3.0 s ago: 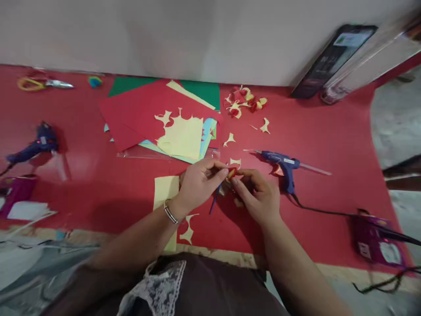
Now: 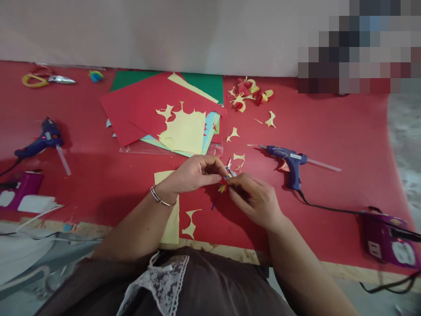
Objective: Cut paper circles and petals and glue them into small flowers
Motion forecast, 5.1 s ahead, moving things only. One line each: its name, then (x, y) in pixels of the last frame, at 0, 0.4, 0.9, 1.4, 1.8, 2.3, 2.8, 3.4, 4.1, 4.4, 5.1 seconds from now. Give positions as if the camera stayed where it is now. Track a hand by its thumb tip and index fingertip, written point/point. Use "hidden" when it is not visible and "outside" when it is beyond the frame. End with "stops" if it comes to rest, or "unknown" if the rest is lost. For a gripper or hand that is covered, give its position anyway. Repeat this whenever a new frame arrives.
left hand: (226, 180)/(225, 178) (224, 188)/(228, 179) (227, 175)/(225, 173) (231, 188)/(226, 177) (230, 185)/(225, 178) (231, 190)/(226, 178) (231, 188)/(225, 177) (232, 190)/(226, 177) (223, 179)/(225, 183) (225, 183)/(229, 185) (228, 183)/(229, 184)
right hand: (231, 187)/(226, 188) (229, 191)/(219, 187) (232, 190)/(228, 192) (236, 184)/(234, 182) stops

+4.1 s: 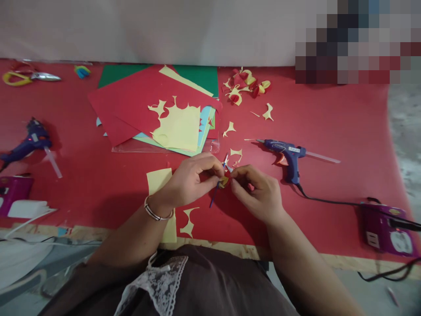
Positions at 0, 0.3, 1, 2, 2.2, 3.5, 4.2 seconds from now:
left hand: (220, 176)/(222, 180) (222, 180)/(226, 183) (225, 180)/(226, 181) (220, 177)/(222, 180) (220, 178)/(221, 180) (218, 181)/(215, 185) (218, 179)/(217, 184)
right hand: (233, 181)/(232, 181) (234, 180)/(232, 179) (234, 180)/(233, 179) (231, 180)/(228, 179) (230, 181)/(227, 181) (227, 183)/(221, 186) (228, 183)/(221, 186)

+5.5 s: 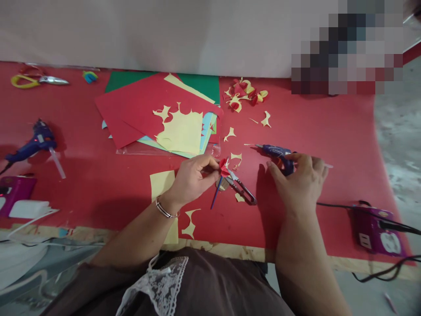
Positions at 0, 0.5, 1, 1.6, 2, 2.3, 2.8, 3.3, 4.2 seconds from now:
red and yellow paper flower: (223, 167) (221, 164) (220, 164) (219, 164) (219, 164) (219, 164) (219, 163) (218, 162) (216, 158)
blue glue gun with white label: (280, 155) (279, 155) (259, 155) (256, 156) stops
left hand: (219, 172)/(218, 173) (215, 167)/(216, 172) (214, 167)/(215, 170) (213, 168)/(215, 170) (212, 167)/(215, 170) (212, 167)/(215, 171) (212, 167)/(215, 171) (211, 167)/(214, 171) (210, 163)/(212, 166)
right hand: (269, 164)/(286, 161) (274, 167)/(289, 161) (258, 169)/(267, 168) (258, 171)/(264, 172) (260, 171)/(264, 174) (260, 171)/(265, 174) stops

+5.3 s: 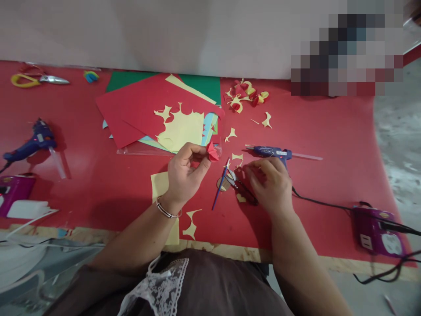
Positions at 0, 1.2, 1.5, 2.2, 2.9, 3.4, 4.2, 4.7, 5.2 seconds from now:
red and yellow paper flower: (212, 152) (227, 167) (228, 167) (229, 169) (228, 161) (241, 129) (246, 113) (248, 105) (248, 105)
yellow paper strip: (161, 193) (161, 193) (161, 193) (161, 193) (161, 193) (161, 193) (161, 193) (161, 193) (186, 203)
left hand: (212, 156)/(208, 157) (220, 170)/(222, 172) (220, 170)/(224, 174) (222, 171)/(225, 175) (223, 164)/(226, 165) (226, 146)/(241, 132) (244, 114)/(252, 107) (181, 165)/(183, 162) (187, 175)/(176, 177)
right hand: (250, 168)/(249, 170) (242, 173)/(239, 175) (240, 176)/(234, 177) (238, 177)/(236, 177) (244, 173)/(241, 172) (247, 172)/(243, 173) (246, 170)/(242, 173) (243, 173)/(240, 175) (242, 174)/(239, 176)

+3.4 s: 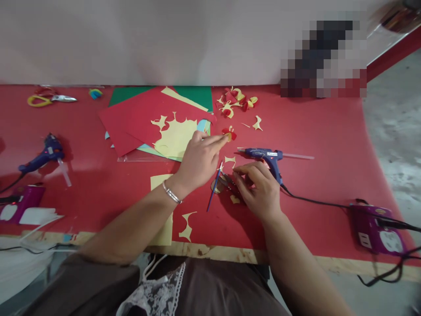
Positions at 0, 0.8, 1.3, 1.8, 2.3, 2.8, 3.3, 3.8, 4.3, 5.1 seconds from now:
red and yellow paper flower: (229, 133) (234, 118) (237, 111) stops
yellow paper strip: (162, 214) (162, 214) (162, 214) (178, 205) (206, 161) (180, 147) (177, 154) (200, 159) (193, 156) (179, 164)
dark-handled thread snips: (232, 187) (232, 187) (232, 187) (232, 187) (232, 186) (233, 186) (234, 182) (229, 190) (226, 186) (226, 175)
left hand: (217, 150)/(230, 136) (235, 119)/(243, 112) (176, 170)/(177, 167) (180, 178)/(170, 180) (214, 172)/(205, 172) (210, 157)/(210, 160) (206, 159)/(205, 160) (214, 161)/(220, 167) (212, 158)/(212, 163) (210, 163)/(208, 165)
right hand: (236, 173)/(233, 175) (236, 172)/(233, 175) (234, 175)/(231, 177) (232, 176)/(230, 178) (226, 179)/(234, 186) (228, 187)/(233, 185) (235, 179)/(237, 183) (224, 177)/(227, 183) (225, 175)/(220, 179) (223, 172)/(225, 175)

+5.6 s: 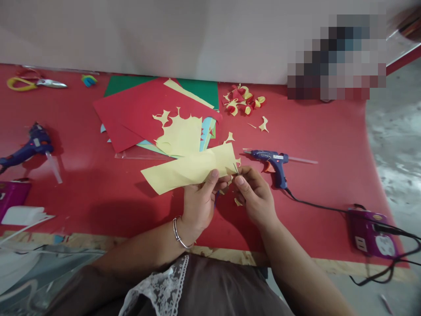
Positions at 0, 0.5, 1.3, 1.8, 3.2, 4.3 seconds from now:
yellow paper strip: (190, 169) (190, 173) (191, 173) (191, 176) (193, 183) (196, 186)
left hand: (221, 168)/(221, 171) (221, 168)/(221, 169) (227, 172)/(223, 173) (228, 174)/(227, 177) (233, 182)/(230, 184) (234, 185)/(225, 187)

